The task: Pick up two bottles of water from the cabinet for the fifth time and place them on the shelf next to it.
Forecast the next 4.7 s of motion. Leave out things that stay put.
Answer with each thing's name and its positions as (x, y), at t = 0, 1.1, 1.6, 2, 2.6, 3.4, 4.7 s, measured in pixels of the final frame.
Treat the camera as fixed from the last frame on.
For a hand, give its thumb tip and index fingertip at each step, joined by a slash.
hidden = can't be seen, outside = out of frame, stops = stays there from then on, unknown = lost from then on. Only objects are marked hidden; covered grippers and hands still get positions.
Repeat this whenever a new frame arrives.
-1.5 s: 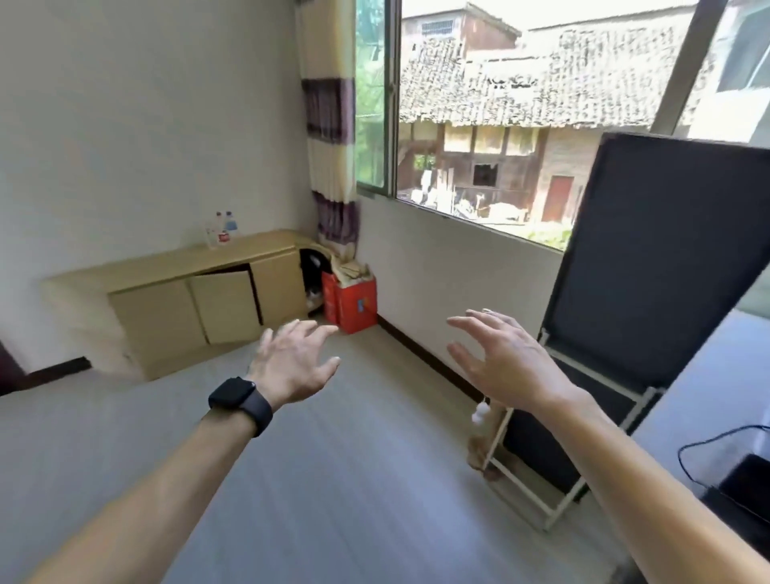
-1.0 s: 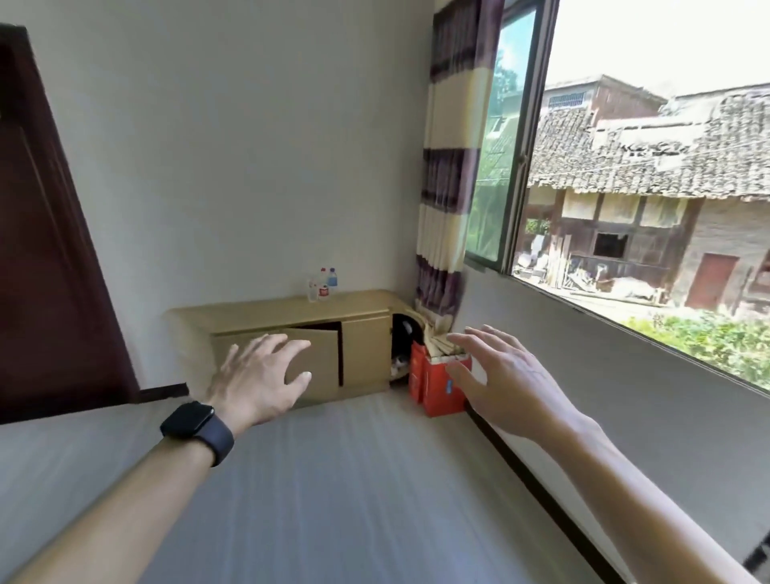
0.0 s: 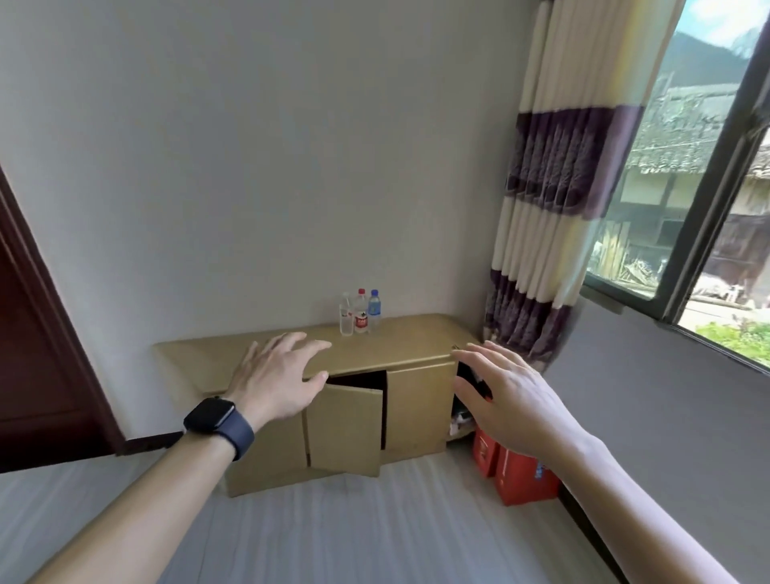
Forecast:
white-capped water bottle with red and white label: (345, 315) (345, 315) (345, 315) (347, 317) (317, 328) (323, 329) (486, 437)
red-capped water bottle with red label: (361, 313) (361, 313) (361, 313) (359, 315) (346, 334) (338, 334) (438, 528)
left hand: (326, 370)/(329, 338) (308, 288)/(309, 280) (335, 292)/(336, 285) (342, 295)/(346, 293) (314, 302)/(317, 302) (324, 303)/(321, 304) (493, 383)/(506, 381)
right hand: (456, 377)/(451, 345) (354, 277)/(355, 275) (355, 282)/(358, 279) (356, 294)/(360, 296) (350, 306)/(357, 312) (341, 309)/(349, 313) (450, 438)/(443, 479)

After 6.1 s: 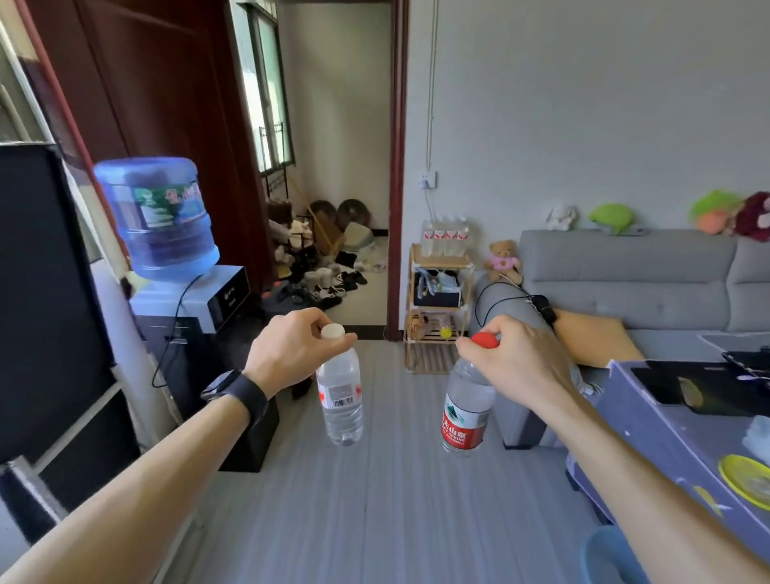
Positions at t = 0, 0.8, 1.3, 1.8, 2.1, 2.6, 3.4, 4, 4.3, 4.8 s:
white-capped water bottle with red and white label: (340, 390) (395, 264) (420, 247) (422, 232) stops
red-capped water bottle with red label: (468, 397) (457, 277) (466, 253) (463, 235) (455, 229) (447, 233) stops
left hand: (357, 332)/(333, 333) (409, 243)/(397, 248) (429, 231)/(419, 234) (431, 219)/(423, 221) stops
right hand: (459, 338)/(483, 345) (455, 247)/(471, 258) (463, 233)/(475, 240) (459, 219)/(468, 222) (454, 215)/(461, 217) (445, 221)/(450, 225) stops

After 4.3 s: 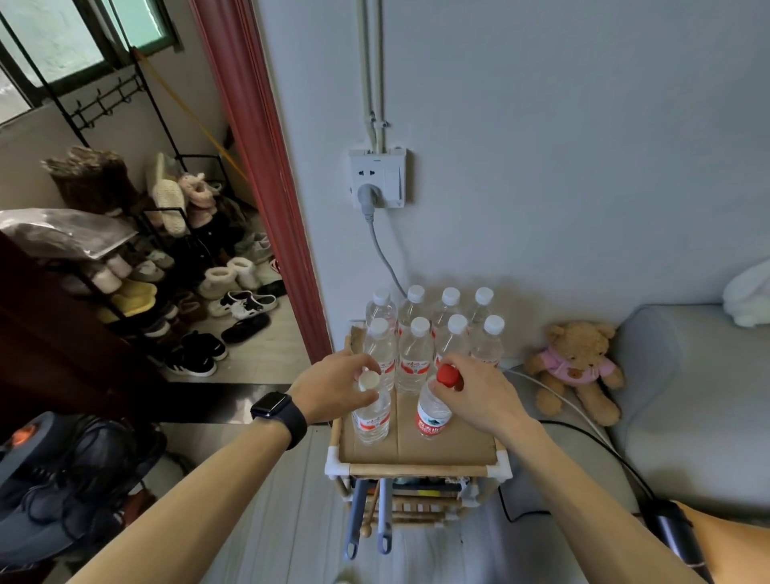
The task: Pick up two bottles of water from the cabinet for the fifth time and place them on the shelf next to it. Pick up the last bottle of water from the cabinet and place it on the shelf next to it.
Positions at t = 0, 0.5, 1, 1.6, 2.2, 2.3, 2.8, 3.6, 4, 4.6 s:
white-capped water bottle with red and white label: (372, 411) (371, 411) (369, 408) (379, 394) (382, 385) (382, 385) (381, 379) (381, 384) (380, 388) hidden
red-capped water bottle with red label: (437, 403) (440, 404) (439, 404) (439, 403) (420, 392) (416, 390) (418, 389) (416, 391) (416, 391) hidden
left hand: (379, 389)/(379, 366) (385, 386)/(373, 367) (382, 380)/(372, 361) (391, 376)/(384, 348) (397, 393)/(381, 353) (397, 393)/(381, 353) (396, 394)/(367, 332) (385, 407)/(374, 349) (381, 451)/(362, 413) unknown
right hand: (432, 382)/(443, 376) (442, 377)/(455, 371) (440, 375)/(454, 368) (440, 380)/(455, 368) (422, 368)/(437, 384) (415, 368)/(429, 384) (398, 410)/(410, 378) (396, 412)/(409, 382) (424, 444)/(426, 413) outside

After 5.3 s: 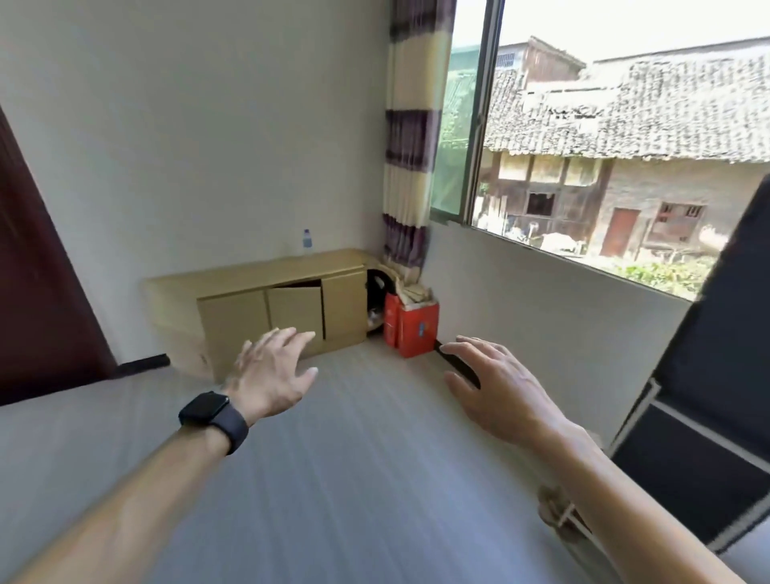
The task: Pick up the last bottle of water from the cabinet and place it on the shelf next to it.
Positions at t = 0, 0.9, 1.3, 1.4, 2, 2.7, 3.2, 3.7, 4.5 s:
blue-capped water bottle with blue label: (307, 242) (307, 242) (307, 242) (307, 242) (307, 242) (307, 242) (307, 242) (307, 250) (345, 242)
left hand: (316, 366)/(311, 329) (307, 243)/(300, 228) (292, 221)/(287, 210) (291, 219)/(287, 209) (277, 217)/(271, 210) (274, 243)/(272, 242) (280, 261)/(277, 261) (286, 268)/(281, 266) (347, 233)/(350, 238)
right hand: (446, 373)/(439, 343) (371, 230)/(367, 220) (346, 207)/(345, 200) (344, 206)/(342, 200) (329, 204)/(327, 200) (305, 223)/(305, 221) (298, 226)/(306, 226) (307, 243)/(307, 243) (341, 230)/(343, 232)

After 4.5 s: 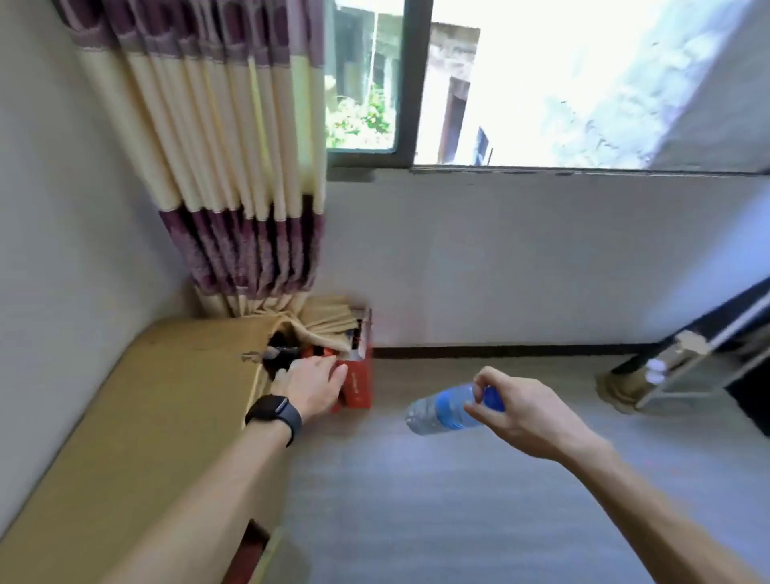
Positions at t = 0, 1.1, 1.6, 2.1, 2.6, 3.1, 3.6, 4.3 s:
blue-capped water bottle with blue label: (450, 409) outside outside hidden hidden hidden hidden outside
left hand: (343, 365)/(337, 366) outside outside outside outside outside outside outside
right hand: (466, 403)/(484, 402) outside unknown

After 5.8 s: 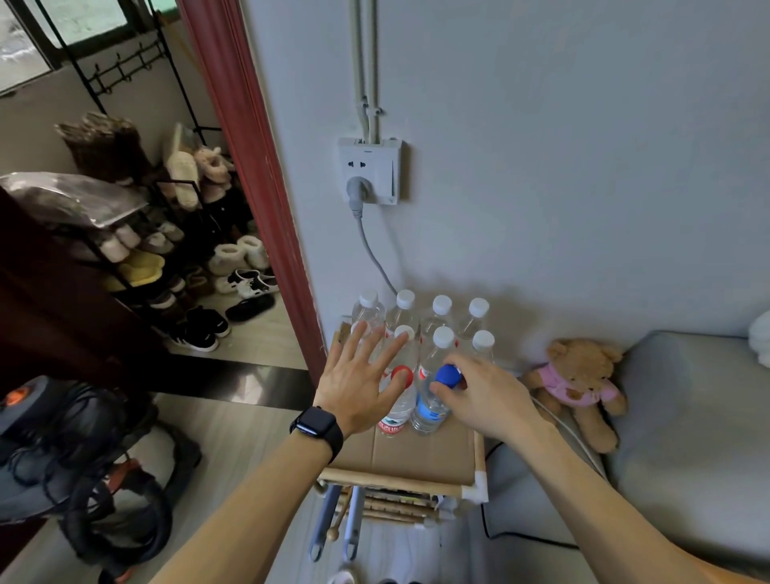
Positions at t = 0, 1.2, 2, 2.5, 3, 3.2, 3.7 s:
right hand: (432, 381)/(450, 377) (426, 383)/(451, 380) (427, 394)/(448, 382) (431, 393)/(446, 382) (432, 399)/(448, 388) (432, 396)/(449, 387) (437, 400)/(447, 383)

